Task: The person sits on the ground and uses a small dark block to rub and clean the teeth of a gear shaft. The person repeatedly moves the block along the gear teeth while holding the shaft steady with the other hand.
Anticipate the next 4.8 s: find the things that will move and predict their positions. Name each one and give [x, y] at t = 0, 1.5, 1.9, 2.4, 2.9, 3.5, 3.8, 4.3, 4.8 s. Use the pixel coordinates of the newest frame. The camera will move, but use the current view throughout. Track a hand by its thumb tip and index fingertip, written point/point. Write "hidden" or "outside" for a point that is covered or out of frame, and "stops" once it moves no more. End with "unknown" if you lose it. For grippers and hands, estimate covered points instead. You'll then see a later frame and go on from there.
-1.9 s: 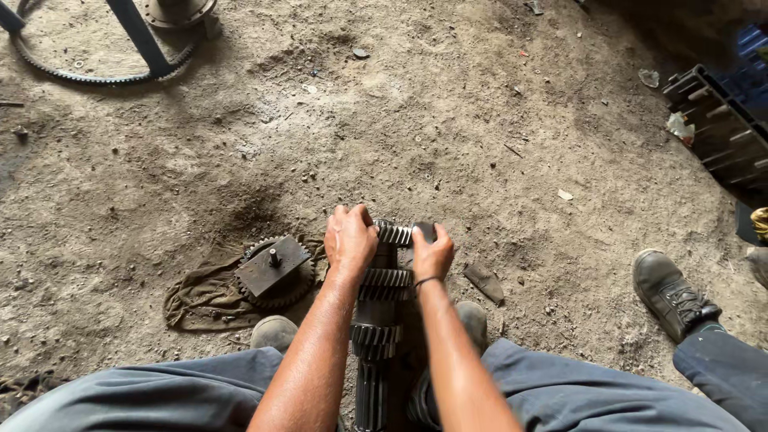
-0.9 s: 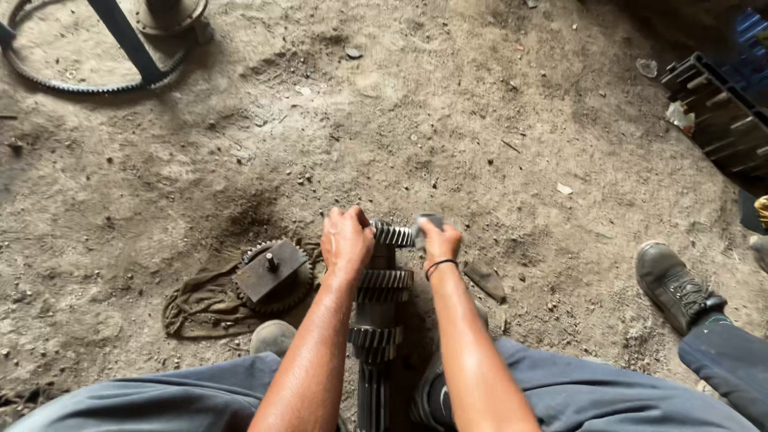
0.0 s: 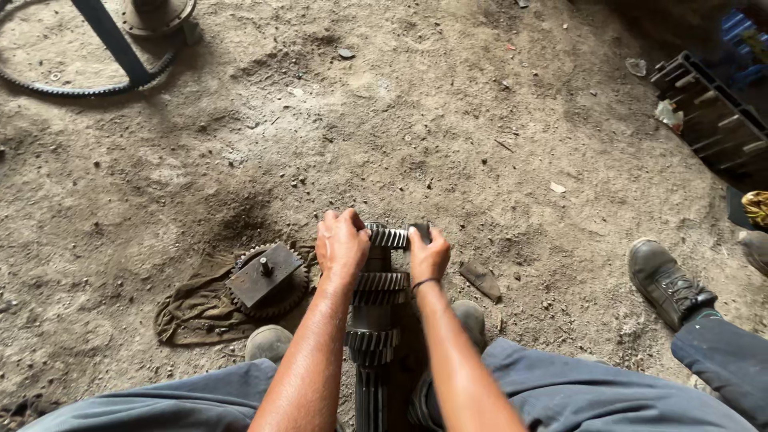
small dark abrasive block: [420, 233] [412, 228] [412, 225] [410, 238] [409, 240] [407, 238] [409, 230] [408, 245] [411, 224]
right hand: [409, 233]/[417, 235] [399, 230]/[409, 226] [395, 231]/[403, 232] [401, 229]/[413, 226] [401, 227]/[410, 228] [400, 228]/[408, 230] [396, 236]/[401, 237] [403, 225]/[413, 225] [398, 231]/[406, 235]

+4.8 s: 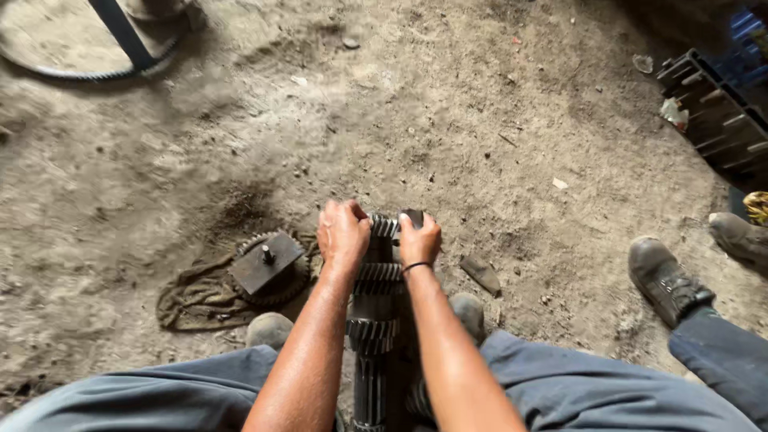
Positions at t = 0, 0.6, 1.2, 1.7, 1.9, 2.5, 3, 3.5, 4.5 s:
small dark abrasive block: [413, 218] [409, 239] [412, 240] [418, 225] [416, 242] [417, 236] [423, 232] [421, 235] [419, 224]
right hand: [400, 225]/[407, 229] [405, 224]/[413, 223] [405, 231]/[412, 230] [402, 229]/[406, 229] [411, 226]/[420, 229] [409, 231]/[417, 235] [417, 225]/[417, 230] [415, 231]/[421, 235] [406, 226]/[416, 221]

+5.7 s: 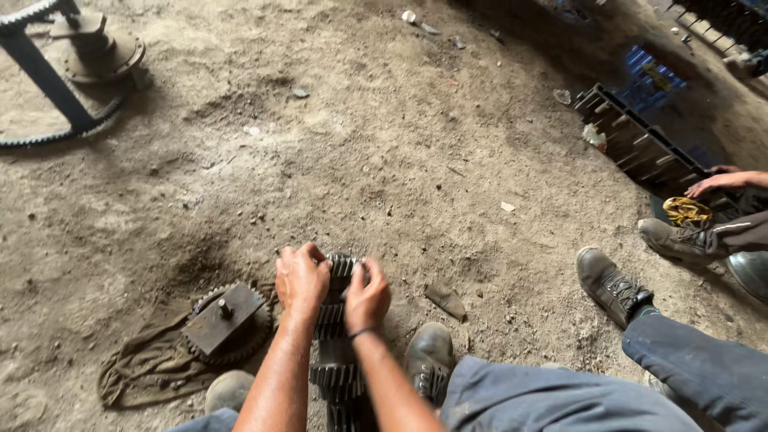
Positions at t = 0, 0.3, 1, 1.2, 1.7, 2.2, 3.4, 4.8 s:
small dark abrasive block: [364, 271] [367, 262] [378, 255] [379, 256] [380, 259] [380, 260] [375, 262] [375, 255]

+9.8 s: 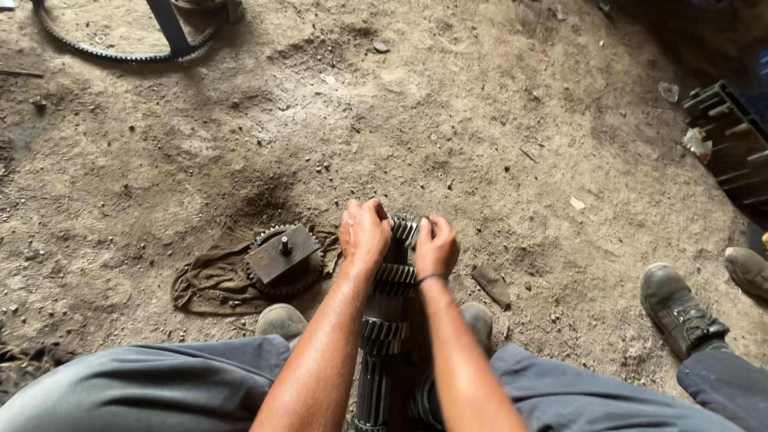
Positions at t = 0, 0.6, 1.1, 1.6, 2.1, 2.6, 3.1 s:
small dark abrasive block: [430, 227] [424, 249] [427, 243] [418, 244] [426, 234] [423, 227] [417, 241]

